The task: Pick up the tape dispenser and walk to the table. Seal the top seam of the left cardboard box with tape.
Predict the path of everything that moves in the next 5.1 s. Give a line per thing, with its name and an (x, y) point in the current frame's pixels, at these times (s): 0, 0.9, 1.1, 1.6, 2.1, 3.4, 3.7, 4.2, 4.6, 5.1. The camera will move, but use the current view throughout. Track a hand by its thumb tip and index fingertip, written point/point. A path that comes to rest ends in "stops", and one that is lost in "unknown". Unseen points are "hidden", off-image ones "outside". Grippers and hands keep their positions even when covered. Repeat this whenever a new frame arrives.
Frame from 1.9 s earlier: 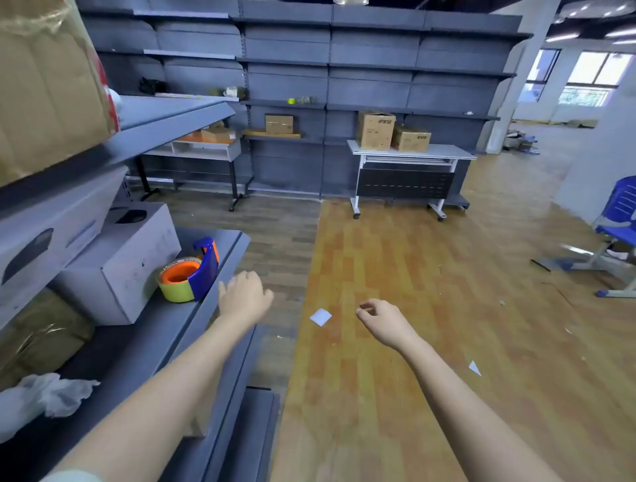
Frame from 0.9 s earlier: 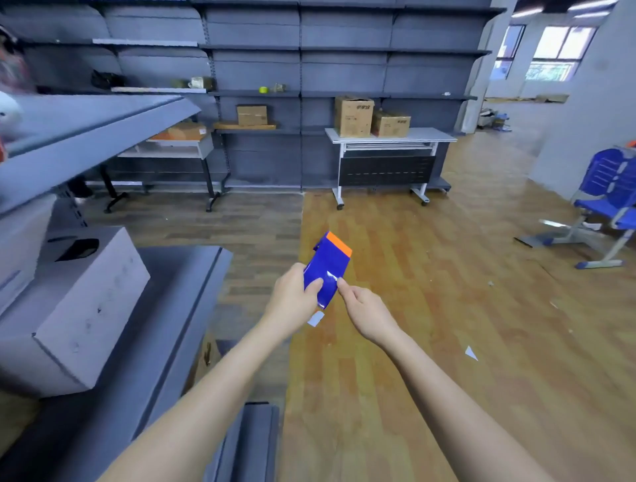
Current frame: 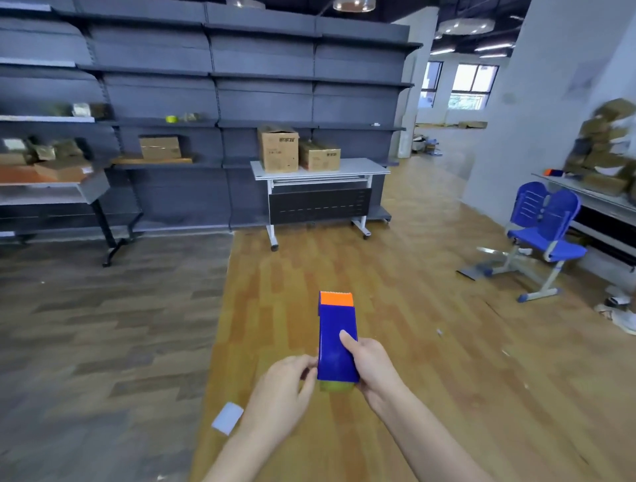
blue and orange tape dispenser: (338, 338) (325, 198) (324, 181) (314, 153) (304, 131) (284, 121) (285, 119) (284, 120) stops
left hand: (316, 363)/(326, 363) (313, 197)/(316, 199) (310, 186)/(312, 190) (306, 156)/(308, 159) (300, 135)/(301, 136) (272, 130)/(274, 129) stops
right hand: (340, 333)/(330, 347) (326, 199)/(325, 208) (326, 183)/(325, 189) (315, 156)/(315, 158) (304, 135)/(304, 135) (283, 130)/(286, 126) (280, 131)/(285, 119) (284, 129)/(285, 122) (287, 131)/(290, 121) (285, 131)/(284, 123)

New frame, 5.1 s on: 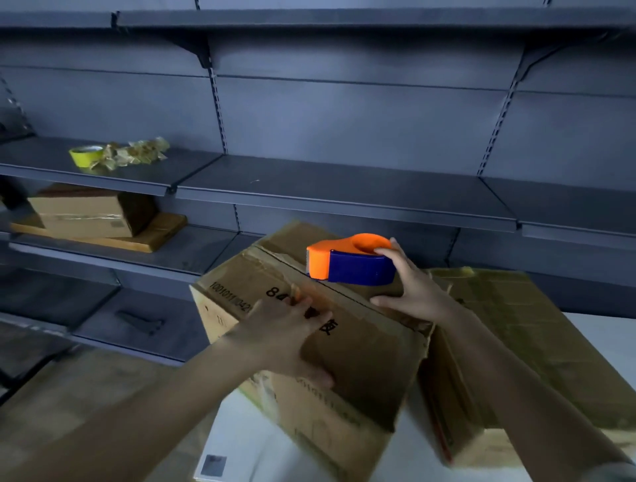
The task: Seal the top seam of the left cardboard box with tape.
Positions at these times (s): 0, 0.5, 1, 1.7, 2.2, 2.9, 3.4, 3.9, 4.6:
blue and orange tape dispenser: (352, 259) (360, 256) (350, 259) (297, 241) (294, 252) (324, 246) (339, 261) (336, 266) (336, 266)
tall printed cardboard box: (318, 348) (337, 342) (344, 344) stops
left hand: (328, 384)/(333, 306) (389, 347)/(360, 311) (300, 314)/(286, 281) (247, 245)/(259, 235) (244, 253)/(255, 249) (216, 240)/(221, 247) (216, 253)/(219, 258) (214, 276)/(217, 281) (231, 289)/(236, 288)
right hand: (367, 298)/(373, 247) (368, 266)/(381, 250) (350, 270)/(368, 255) (299, 235)/(314, 244) (288, 224)/(315, 246) (311, 216)/(340, 239) (324, 233)/(350, 251) (318, 238)/(341, 255) (317, 239)/(341, 256)

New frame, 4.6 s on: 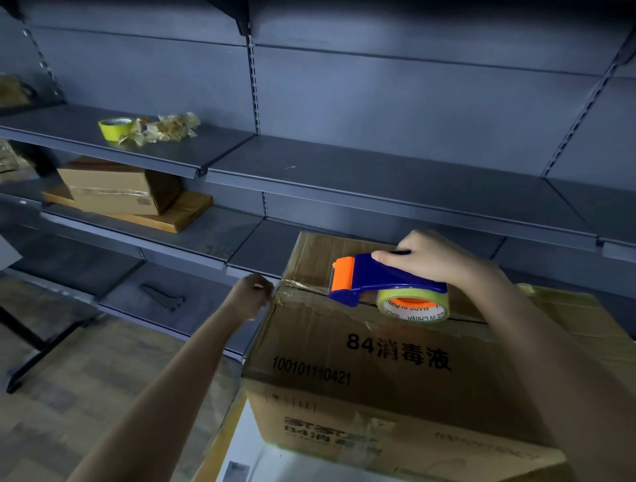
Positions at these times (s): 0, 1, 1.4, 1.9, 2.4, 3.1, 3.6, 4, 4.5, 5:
blue and orange tape dispenser: (390, 283) (388, 282) (405, 282) (456, 292) (474, 288) (471, 283) (463, 280) (453, 283) (449, 291) (435, 286)
left hand: (264, 292)/(270, 293) (297, 278)/(287, 244) (302, 274)/(295, 245) (305, 270)/(299, 245) (496, 334)/(462, 220) (479, 340)/(489, 218) (487, 305)/(461, 220) (458, 298)/(439, 235) (453, 301)/(427, 238) (353, 268)/(341, 242)
right hand: (370, 250)/(395, 271) (370, 247)/(403, 269) (381, 244)/(417, 263) (438, 252)/(474, 272) (441, 245)/(462, 270) (450, 248)/(436, 246) (441, 254)/(433, 264) (445, 274)/(441, 277) (404, 269)/(430, 267) (400, 252)/(430, 270)

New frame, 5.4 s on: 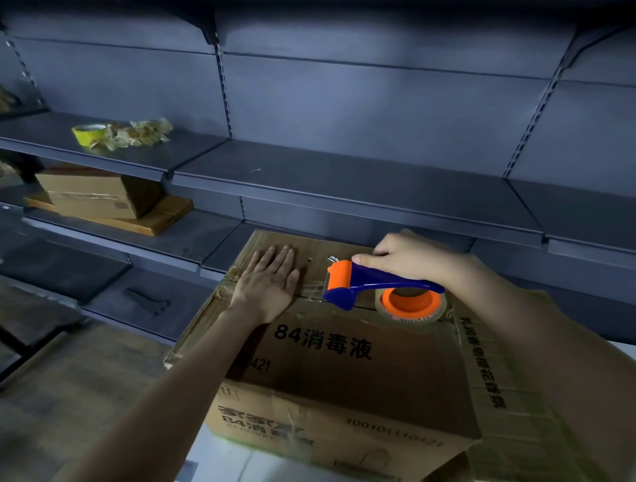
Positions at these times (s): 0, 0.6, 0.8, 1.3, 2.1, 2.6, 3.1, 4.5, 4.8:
blue and orange tape dispenser: (385, 287) (486, 288) (480, 294) (481, 306) (512, 322) (473, 322) (543, 336) (503, 343) (508, 344)
tall printed cardboard box: (326, 358) (326, 358) (326, 358) (326, 358) (328, 354) (286, 347) (282, 341) (246, 334) (246, 334)
left hand: (295, 269)/(290, 245) (294, 267)/(289, 242) (289, 267)/(284, 242) (318, 289)/(292, 245) (389, 291)/(384, 258) (360, 290)/(357, 259) (361, 289)/(354, 259) (380, 297)/(377, 261) (381, 296)/(377, 261)
right hand: (349, 258)/(385, 277) (439, 262)/(470, 284) (433, 269)/(462, 292) (428, 280)/(468, 298) (434, 280)/(477, 301) (395, 275)/(433, 298) (465, 287)/(499, 319) (443, 301)/(473, 333) (457, 303)/(483, 335)

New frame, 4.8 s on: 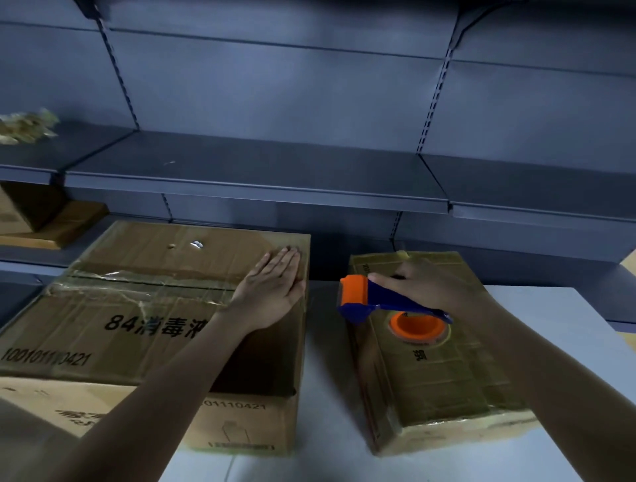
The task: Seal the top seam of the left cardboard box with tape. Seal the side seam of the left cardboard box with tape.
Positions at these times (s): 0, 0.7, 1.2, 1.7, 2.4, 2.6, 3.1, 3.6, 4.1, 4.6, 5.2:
blue and orange tape dispenser: (394, 303) (364, 318) (371, 307) (355, 281) (208, 257) (259, 242) stops
tall printed cardboard box: (164, 338) (164, 338) (164, 338) (164, 338) (164, 338) (164, 338) (195, 345) (232, 362) (237, 360) (282, 355) (293, 335)
left hand: (304, 278)/(298, 245) (309, 285)/(298, 244) (307, 298)/(298, 246) (277, 271)/(282, 245) (145, 275)/(130, 248) (146, 275)/(131, 249) (161, 283)/(134, 259) (191, 297)/(177, 258) (221, 319)/(189, 289) (290, 427)/(296, 323) (308, 357)/(303, 296)
right hand: (369, 273)/(396, 298) (332, 289)/(363, 304) (356, 268)/(385, 293) (346, 239)/(374, 273) (197, 256)/(233, 247) (189, 279)/(201, 234) (170, 386)/(162, 314) (181, 351)/(240, 286) (264, 350)/(264, 296) (275, 301)/(284, 268) (287, 272)/(295, 242)

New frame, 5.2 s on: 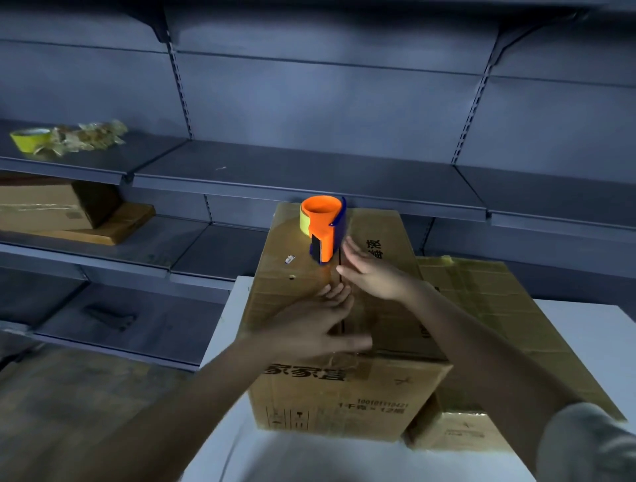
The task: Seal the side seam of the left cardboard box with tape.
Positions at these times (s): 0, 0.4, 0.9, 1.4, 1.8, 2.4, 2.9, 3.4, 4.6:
blue and orange tape dispenser: (323, 227) (322, 225) (324, 223) (352, 247) (344, 293) (317, 337) (418, 334) (420, 334) (418, 338)
left hand: (366, 340)/(354, 289) (306, 270)/(311, 265) (310, 250)/(304, 230) (309, 231)/(318, 245) (289, 261)/(296, 283) (254, 298)/(266, 318) (204, 298)/(191, 328) (214, 312)/(207, 338) (227, 335)/(226, 340)
right hand: (337, 266)/(342, 240) (354, 222)/(318, 190) (335, 246)/(334, 227) (358, 229)/(362, 242) (343, 247)/(372, 285) (314, 271)/(350, 315) (387, 279)/(429, 303) (380, 282)/(426, 310) (372, 289)/(414, 315)

